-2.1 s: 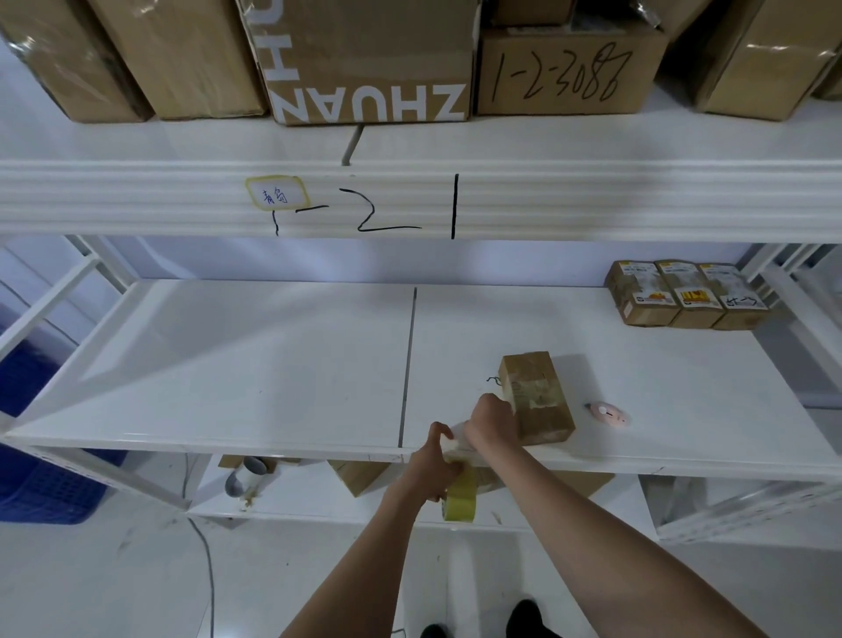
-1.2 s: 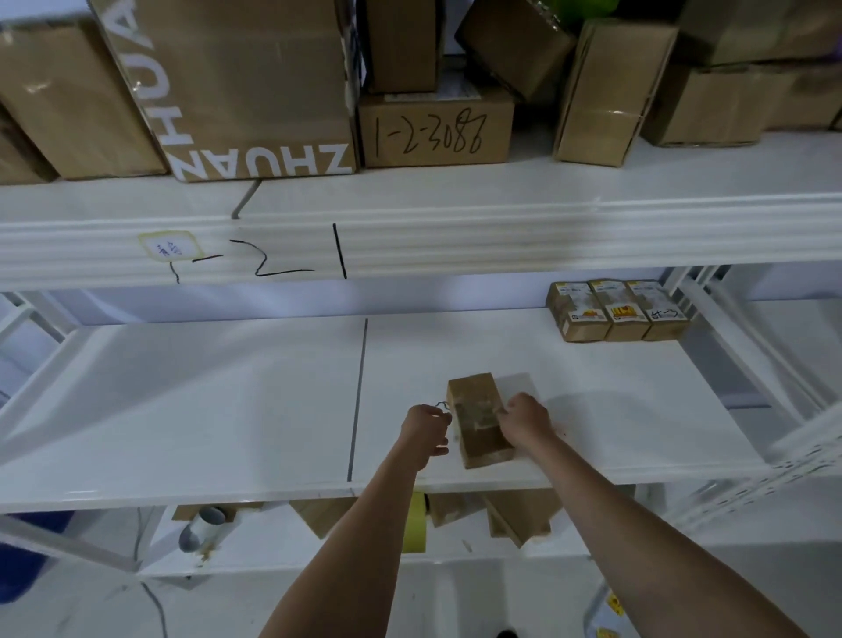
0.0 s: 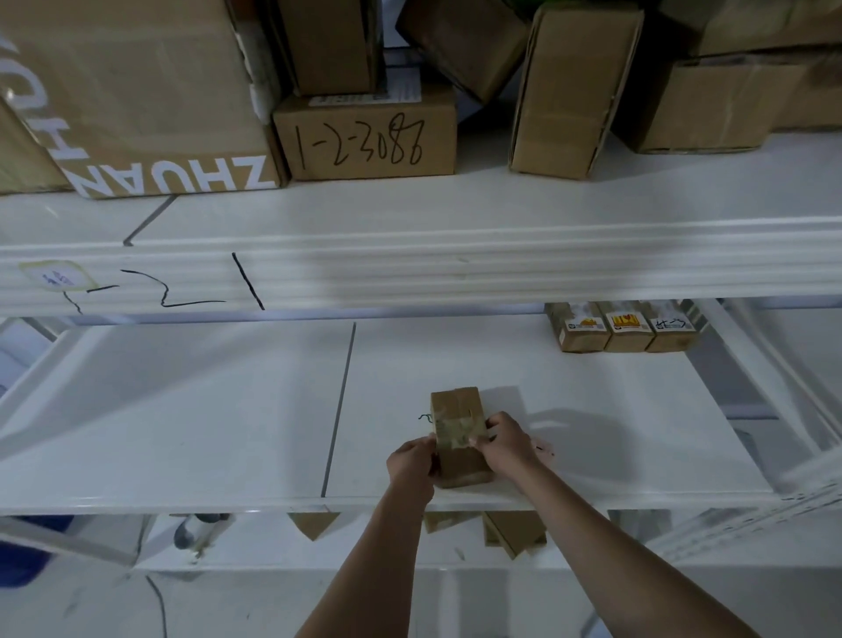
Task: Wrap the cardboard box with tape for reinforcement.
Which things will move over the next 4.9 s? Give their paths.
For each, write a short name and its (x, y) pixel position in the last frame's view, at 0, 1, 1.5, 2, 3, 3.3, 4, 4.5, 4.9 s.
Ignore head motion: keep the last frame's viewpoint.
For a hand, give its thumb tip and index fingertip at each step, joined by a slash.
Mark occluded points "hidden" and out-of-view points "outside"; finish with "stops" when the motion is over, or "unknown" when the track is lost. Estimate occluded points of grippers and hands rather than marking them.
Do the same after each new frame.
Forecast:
small cardboard box with shipping label: (460, 435) (460, 437) (464, 411) (480, 399) (475, 414) (500, 408) (542, 390) (539, 382) (530, 372)
left hand: (435, 440)/(436, 443) (408, 425)/(419, 439) (452, 385)/(443, 406) (467, 365)/(470, 397) (454, 378)/(458, 411) (476, 373)/(486, 403) (522, 359)/(521, 381) (522, 378)/(484, 359) (561, 393)/(516, 351)
right hand: (472, 435)/(484, 427) (476, 437)/(483, 441) (471, 397)/(481, 406) (482, 365)/(485, 398) (477, 397)/(479, 417) (507, 384)/(508, 402) (542, 350)/(538, 388) (547, 356)/(540, 371) (540, 348)/(547, 368)

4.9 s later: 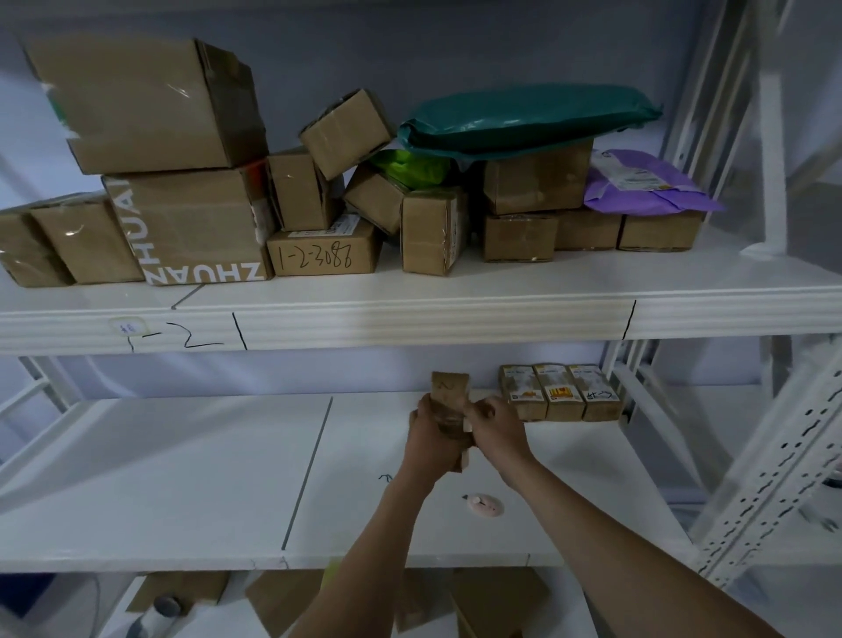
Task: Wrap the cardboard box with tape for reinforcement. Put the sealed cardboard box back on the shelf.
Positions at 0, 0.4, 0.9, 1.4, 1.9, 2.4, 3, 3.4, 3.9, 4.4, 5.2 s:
small cardboard box with shipping label: (450, 416) (459, 421) (449, 414) (450, 425) (456, 423) (370, 437) (150, 493) (31, 487) outside outside (23, 442)
left hand: (474, 433)/(444, 402) (443, 410)/(443, 400) (433, 382)/(438, 397) (431, 399)/(443, 406) (438, 397)/(449, 409) (346, 435)/(335, 412) (109, 513)/(103, 479) outside outside outside (2, 457)/(20, 452)
right hand: (460, 398)/(468, 415) (469, 380)/(462, 402) (458, 385)/(457, 396) (462, 396)/(450, 414) (468, 396)/(460, 410) (376, 425)/(385, 403) (159, 475)/(172, 439) (32, 469)/(57, 437) outside/(11, 409) outside (17, 463)/(37, 454)

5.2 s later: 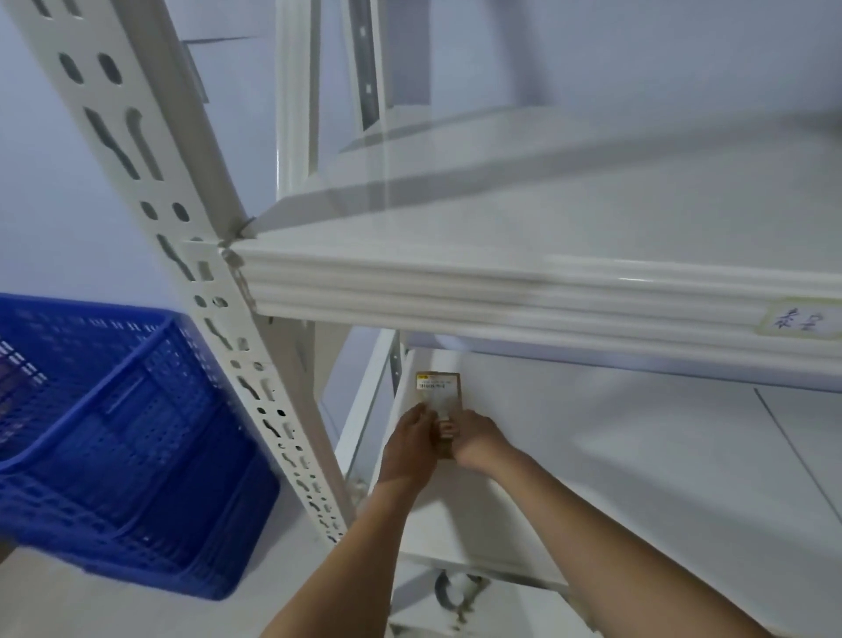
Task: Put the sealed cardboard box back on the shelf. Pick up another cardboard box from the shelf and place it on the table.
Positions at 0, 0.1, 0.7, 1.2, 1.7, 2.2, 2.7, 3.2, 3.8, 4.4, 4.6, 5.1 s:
small cardboard box with shipping label: (439, 409) (439, 402) (426, 362) (426, 349) (425, 358) stops
left hand: (435, 428)/(440, 421) (432, 419)/(436, 408) (421, 396)/(418, 370) (424, 390)/(419, 354) (489, 388)/(481, 360) outside/(837, 422) outside outside outside outside outside outside
right hand: (449, 438)/(447, 424) (447, 438)/(447, 408) (441, 387)/(438, 380) (435, 394)/(439, 352) (522, 382)/(530, 351) outside outside outside outside outside outside outside

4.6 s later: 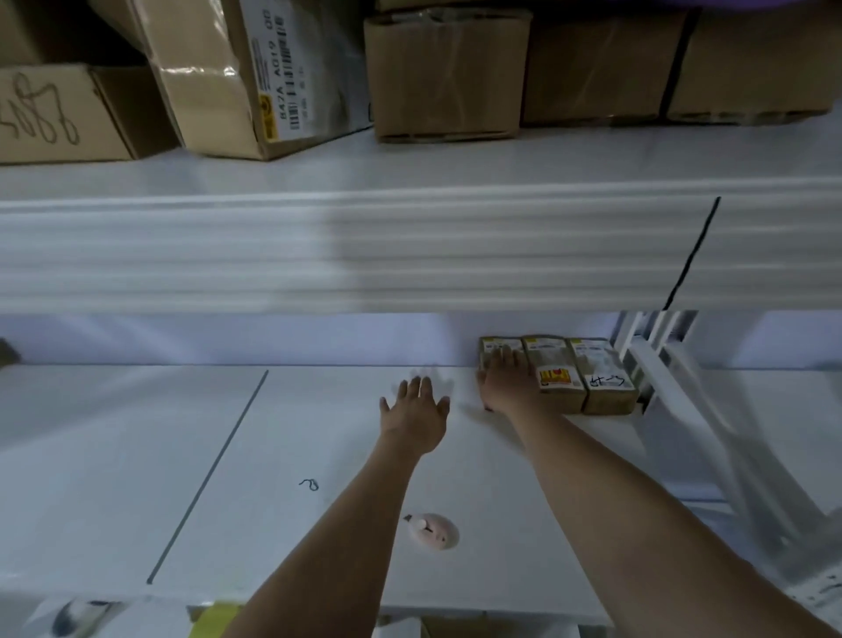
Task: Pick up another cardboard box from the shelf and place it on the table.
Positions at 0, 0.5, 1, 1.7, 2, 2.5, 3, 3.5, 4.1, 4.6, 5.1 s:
small cardboard box with shipping label: (504, 368) (492, 418) (496, 465) (487, 445) (410, 421) (379, 446) (365, 485) (363, 500) (366, 510) stops
left hand: (441, 397)/(421, 377) (444, 391)/(422, 373) (433, 411)/(409, 391) (362, 415)/(347, 396) (352, 405)/(353, 404) (343, 421)/(362, 425) (334, 458)/(336, 442) (333, 490)/(333, 460) (336, 500)/(333, 478) (337, 485)/(329, 492) (297, 482)/(297, 484)
right hand: (481, 370)/(500, 350) (463, 431)/(486, 412) (469, 441)/(490, 401) (456, 430)/(460, 392) (414, 379)/(418, 356) (403, 428)/(384, 408) (375, 467)/(369, 466) (384, 495)/(380, 494) (388, 502)/(388, 496) (416, 489)/(411, 496) (416, 514)/(430, 525)

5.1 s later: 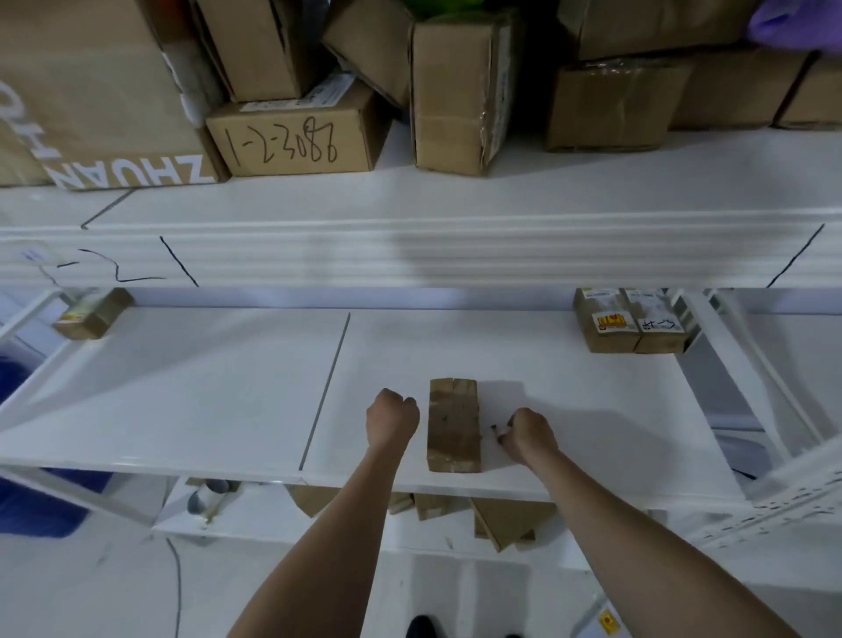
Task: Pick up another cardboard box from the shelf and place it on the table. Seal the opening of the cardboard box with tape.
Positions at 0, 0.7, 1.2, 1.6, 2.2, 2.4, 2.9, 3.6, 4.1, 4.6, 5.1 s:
yellowish roll of packing tape: (353, 500) (353, 500) (359, 519) (361, 517) (369, 531) (364, 528) (364, 538) (363, 559) (363, 568) (352, 583) (348, 585)
small pink box cutter: (504, 435) (402, 389) (380, 440) (383, 446) (375, 462) (371, 463) (370, 458) (365, 457) (352, 472) (350, 507) (329, 537)
left hand: (405, 402)/(405, 404) (344, 453)/(315, 453) (347, 510)/(338, 503) (342, 509)/(346, 500) (357, 512)/(353, 522) (351, 507)/(357, 510) (353, 520)/(356, 515) (353, 535)/(358, 536) (346, 555)/(351, 552) (335, 566)/(341, 562) (335, 562)/(337, 566)
right hand: (498, 427)/(511, 435) (395, 396)/(398, 394) (369, 443)/(373, 447) (374, 449)/(375, 455) (366, 466)/(370, 470) (365, 467)/(367, 475) (363, 461)/(366, 465) (358, 459)/(363, 456) (348, 473)/(352, 473) (347, 509)/(343, 508) (324, 533)/(334, 539)

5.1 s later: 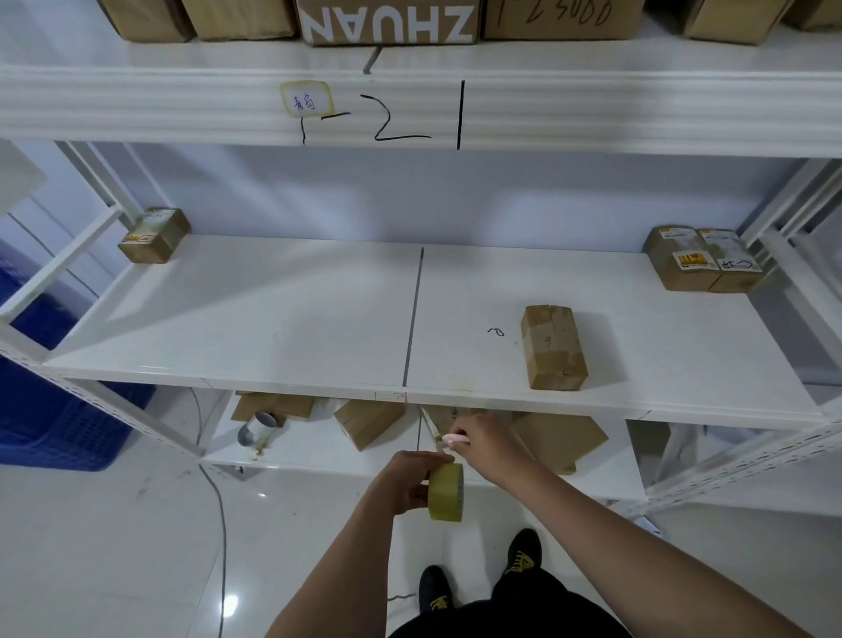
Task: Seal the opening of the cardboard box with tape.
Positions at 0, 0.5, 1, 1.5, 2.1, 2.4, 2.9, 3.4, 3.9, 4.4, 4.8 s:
yellowish roll of packing tape: (446, 492) (453, 496) (452, 495) (416, 494) (427, 378) (467, 339) (514, 325) (499, 336) (424, 363) (371, 395) (367, 420)
small pink box cutter: (455, 439) (453, 449) (472, 449) (495, 444) (566, 344) (623, 330) (617, 354) (608, 359) (599, 365) stops
left hand: (456, 463)/(452, 469) (457, 463)/(456, 472) (461, 464)/(454, 471) (443, 460)/(429, 463) (434, 325)/(438, 351) (473, 287)/(476, 312) (514, 273)/(521, 296) (491, 287)/(509, 307) (429, 346)/(431, 338) (377, 394)/(371, 380) (376, 404)/(358, 405)
right hand: (451, 436)/(457, 442) (447, 446)/(452, 446) (472, 450)/(474, 448) (501, 443)/(502, 444) (557, 347)/(561, 350) (615, 333)/(617, 345) (605, 357)/(612, 373) (561, 281)/(559, 289) (429, 326)/(426, 330) (373, 355)/(375, 361) (373, 368)/(373, 373)

